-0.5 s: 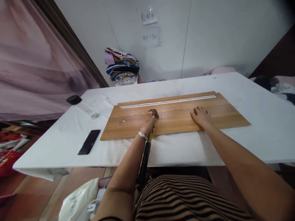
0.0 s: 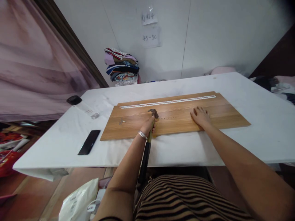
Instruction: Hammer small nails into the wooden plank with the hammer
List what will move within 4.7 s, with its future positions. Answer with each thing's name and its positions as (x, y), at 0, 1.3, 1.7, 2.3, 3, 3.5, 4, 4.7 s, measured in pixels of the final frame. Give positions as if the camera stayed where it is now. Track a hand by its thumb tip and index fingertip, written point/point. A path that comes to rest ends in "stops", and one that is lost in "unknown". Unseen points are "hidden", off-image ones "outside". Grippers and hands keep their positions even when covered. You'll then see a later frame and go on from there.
claw hammer with yellow and black handle: (149, 141) (149, 141) (149, 141) (149, 141) (150, 141) (149, 140) (149, 142) (165, 137)
right hand: (192, 112)/(192, 111) (192, 112)/(192, 112) (192, 112)/(192, 112) (192, 112)/(192, 112) (192, 112)/(192, 111) (192, 112)/(192, 112) (192, 112)/(192, 112) (164, 125)/(162, 119)

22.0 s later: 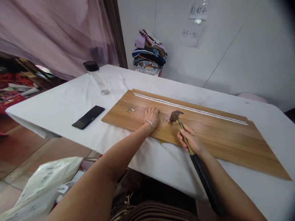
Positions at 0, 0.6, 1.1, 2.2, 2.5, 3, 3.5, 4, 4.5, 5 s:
claw hammer with yellow and black handle: (192, 152) (191, 153) (191, 152) (191, 151) (195, 146) (197, 141) (196, 141) stops
small metal nail: hidden hidden hidden hidden hidden (159, 112) (175, 117) (178, 116) (181, 115) (174, 118)
left hand: (158, 114)/(159, 114) (158, 114)/(159, 115) (130, 106)/(131, 107) (130, 104)/(129, 105) (132, 104)/(132, 105) (154, 114)/(156, 115) (168, 120)/(172, 119) (169, 119)/(173, 117) (172, 122)/(176, 117) (168, 122)/(172, 114)
right hand: (177, 129)/(174, 122) (176, 131)/(174, 123) (177, 130)/(174, 123) (178, 129)/(175, 120) (184, 125)/(182, 119) (190, 121)/(192, 124) (190, 120)/(189, 122) stops

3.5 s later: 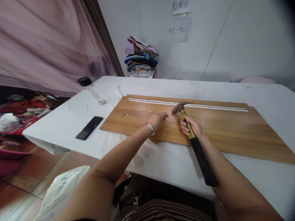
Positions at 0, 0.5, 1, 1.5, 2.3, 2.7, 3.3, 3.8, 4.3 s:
claw hammer with yellow and black handle: (193, 136) (192, 137) (191, 136) (191, 136) (193, 138) (193, 143) stops
small metal nail: (167, 115) (170, 114) (173, 113) (167, 117) (168, 119) (167, 120) (167, 121) stops
left hand: (163, 119)/(168, 118) (164, 119)/(169, 116) (168, 120)/(172, 115) (165, 121)/(167, 113) (166, 121)/(167, 123) (167, 120)/(169, 122) (169, 121)/(168, 122) (159, 117)/(162, 113) (153, 114)/(153, 111)
right hand: (183, 116)/(184, 118) (182, 116)/(182, 116) (182, 117)/(182, 117) (181, 117)/(182, 117) (182, 118)/(183, 120) (177, 123)/(174, 117) (176, 124)/(172, 119) (175, 124)/(172, 119) (175, 124)/(173, 117)

